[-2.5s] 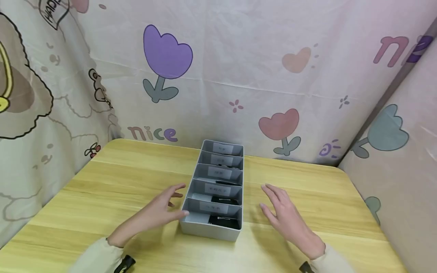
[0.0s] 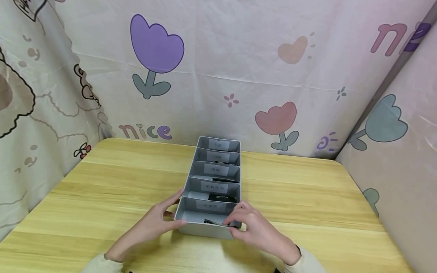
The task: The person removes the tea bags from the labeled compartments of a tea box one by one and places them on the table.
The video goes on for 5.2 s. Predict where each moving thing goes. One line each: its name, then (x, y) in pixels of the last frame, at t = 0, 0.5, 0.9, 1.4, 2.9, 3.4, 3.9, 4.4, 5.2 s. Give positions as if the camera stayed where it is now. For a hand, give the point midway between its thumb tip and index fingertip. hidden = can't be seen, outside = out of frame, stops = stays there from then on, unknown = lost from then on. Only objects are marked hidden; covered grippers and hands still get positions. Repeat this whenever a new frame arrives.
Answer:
black tea bag with yellow label: (218, 223) (220, 223) (221, 223) (222, 217) (248, 179) (260, 176) (256, 182) (252, 185) (250, 186)
right hand: (222, 230) (226, 231) (226, 227) (229, 209) (255, 164) (266, 163) (260, 169) (255, 173) (253, 171)

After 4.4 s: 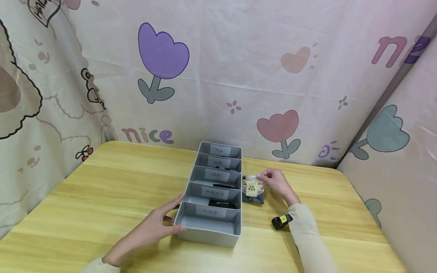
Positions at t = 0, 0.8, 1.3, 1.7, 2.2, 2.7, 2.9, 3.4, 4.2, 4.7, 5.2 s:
right hand: (255, 179) (254, 177) (253, 177) (254, 179) (249, 184) (237, 200) (232, 204) (225, 211) (225, 213) (225, 212) (231, 207)

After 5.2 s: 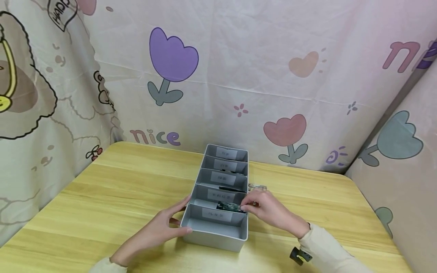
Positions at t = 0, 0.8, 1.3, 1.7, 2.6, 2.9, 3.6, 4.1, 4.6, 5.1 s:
black tea bag with teal label: (230, 207) (234, 192) (233, 193) (240, 195) (256, 197) (259, 194) (275, 194) (283, 198) stops
right hand: (237, 210) (242, 189) (243, 183) (248, 181) (263, 184) (267, 182) (280, 183) (287, 188) stops

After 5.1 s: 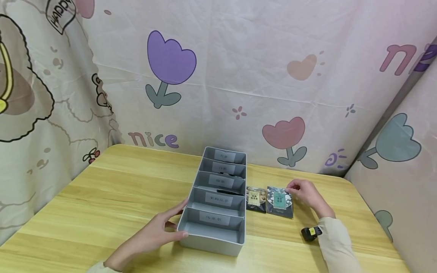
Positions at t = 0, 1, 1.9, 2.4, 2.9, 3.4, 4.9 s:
right hand: (284, 192) (282, 187) (271, 187) (248, 186) (237, 193) (235, 194) (236, 185)

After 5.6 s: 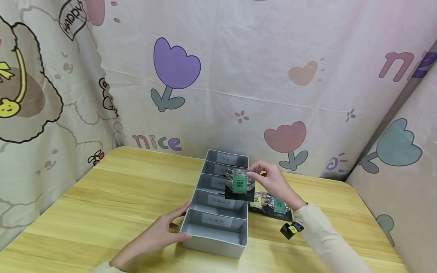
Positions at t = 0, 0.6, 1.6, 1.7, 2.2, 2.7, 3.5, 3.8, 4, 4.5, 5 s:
black tea bag with green label: (240, 185) (246, 189) (271, 192) (272, 193) (285, 196) (301, 198) (307, 207) stops
right hand: (244, 174) (251, 179) (275, 183) (277, 184) (289, 186) (305, 189) (309, 198) (309, 199) (308, 199) (308, 193) (305, 192)

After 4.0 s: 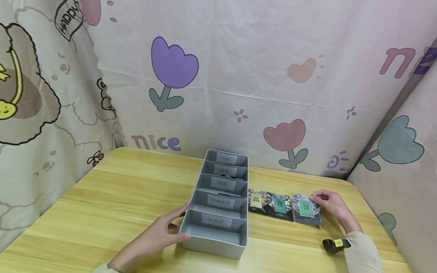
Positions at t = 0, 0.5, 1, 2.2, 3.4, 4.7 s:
right hand: (309, 198) (309, 193) (306, 191) (243, 194) (233, 199) (235, 197)

